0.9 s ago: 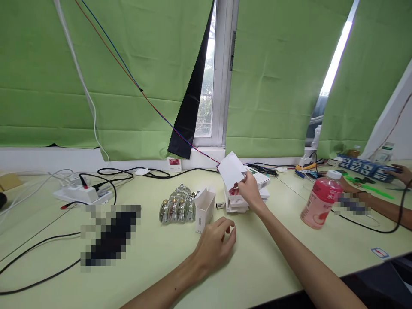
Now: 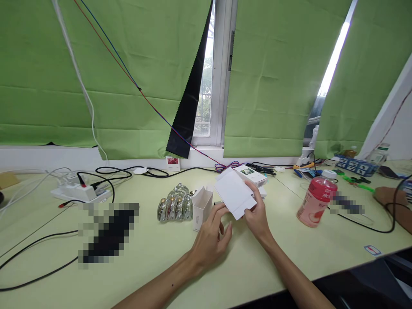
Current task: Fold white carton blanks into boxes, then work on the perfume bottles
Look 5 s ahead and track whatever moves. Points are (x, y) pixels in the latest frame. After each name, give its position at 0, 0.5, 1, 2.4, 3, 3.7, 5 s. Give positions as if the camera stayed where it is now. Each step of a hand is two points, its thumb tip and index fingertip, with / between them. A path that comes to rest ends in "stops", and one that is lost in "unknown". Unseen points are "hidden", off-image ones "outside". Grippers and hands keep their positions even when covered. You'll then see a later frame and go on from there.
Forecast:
plain white carton blank: (235, 192) (236, 197) (233, 197) (235, 205) (233, 205) (229, 204) (233, 203)
left hand: (231, 226)/(234, 212) (231, 225)/(234, 214) (225, 218)/(232, 215) (227, 219)/(230, 210) (226, 222)/(231, 210) (225, 221)/(227, 212) (233, 231)/(239, 224)
right hand: (243, 208)/(244, 183) (242, 212)/(246, 188) (242, 210)/(242, 190) (243, 223)/(242, 196) (234, 221)/(241, 196) (246, 219)/(239, 198) (235, 218)/(243, 194)

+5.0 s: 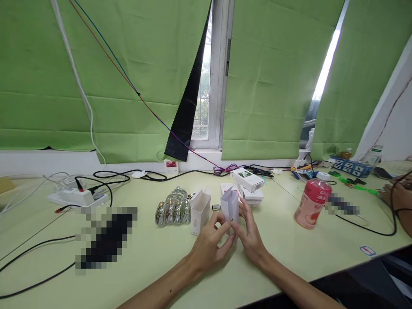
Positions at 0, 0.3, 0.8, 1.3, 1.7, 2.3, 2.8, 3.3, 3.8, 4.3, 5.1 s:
plain white carton blank: (230, 206) (233, 209) (233, 209) (230, 216) (231, 219) stops
left hand: (231, 234)/(237, 227) (232, 238)/(237, 235) (228, 234)/(238, 226) (229, 232)/(219, 204) (230, 235)/(228, 207) stops
right hand: (233, 221)/(240, 197) (234, 221)/(243, 196) (234, 218)/(243, 196) (233, 224)/(240, 200) (233, 226)/(238, 201) (234, 225)/(239, 201) (234, 225)/(239, 201) (233, 226)/(238, 200) (231, 229)/(237, 201) (229, 231)/(237, 200) (233, 227)/(238, 200)

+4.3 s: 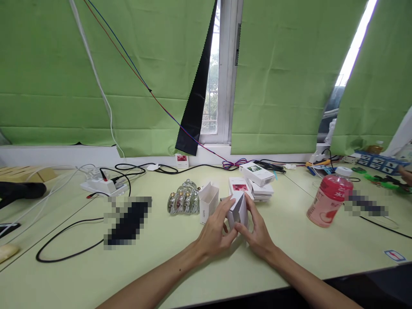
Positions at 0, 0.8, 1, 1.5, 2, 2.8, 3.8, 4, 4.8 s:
left hand: (236, 227)/(236, 200) (233, 220)/(236, 201) (233, 220)/(236, 201) (234, 219)/(236, 202) (233, 218)/(235, 204) stops

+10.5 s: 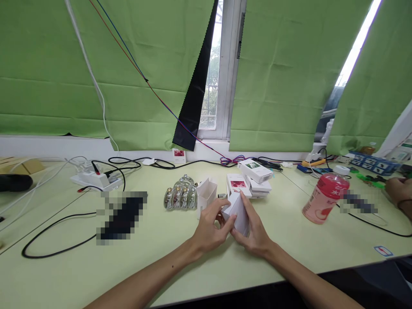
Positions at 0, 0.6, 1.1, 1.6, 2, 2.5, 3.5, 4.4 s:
plain white carton blank: (236, 214) (238, 213) (236, 214) (233, 218) (233, 217) (235, 218) (234, 212) (232, 202)
left hand: (234, 217)/(232, 207) (234, 216)/(232, 207) (231, 214)/(230, 206) (230, 212)/(227, 210) (230, 211)/(226, 209) (232, 211)/(237, 197) (226, 208)/(232, 195) (221, 208)/(227, 195)
right hand: (232, 226)/(242, 192) (232, 221)/(242, 192) (231, 225)/(241, 194) (231, 229)/(235, 200) (231, 228)/(236, 197) (232, 227)/(239, 197) (228, 225)/(239, 197) (242, 199)/(230, 215)

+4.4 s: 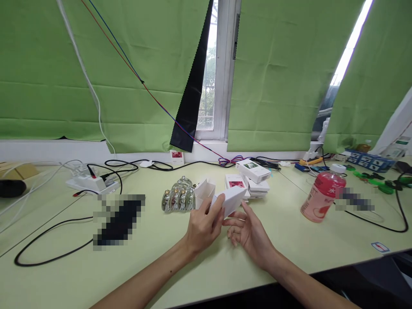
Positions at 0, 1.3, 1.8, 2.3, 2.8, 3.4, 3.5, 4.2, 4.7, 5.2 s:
plain white carton blank: (230, 203) (232, 206) (232, 207) (234, 207) (236, 205) (241, 203) (242, 201) (251, 195) (251, 196) (250, 199)
open white printed box: (205, 195) (205, 195) (205, 195) (205, 195) (205, 195) (208, 196) (208, 196) (222, 202) (224, 208) (224, 211)
left hand: (220, 209)/(225, 196) (228, 217)/(237, 205) (230, 218)/(237, 202) (230, 218)/(231, 201) (207, 196)/(208, 190) (202, 197)/(210, 191) (203, 199)/(211, 191) (215, 206)/(223, 197) (226, 215)/(230, 204) (233, 218)/(232, 206)
right hand: (240, 200)/(229, 216) (240, 198)/(230, 210) (240, 198)/(231, 209) (243, 196)/(233, 203) (247, 195)/(238, 201) (248, 196)/(241, 201) (249, 195)/(242, 201) (258, 191)/(249, 193) (257, 194)/(251, 196) (252, 198)/(252, 197)

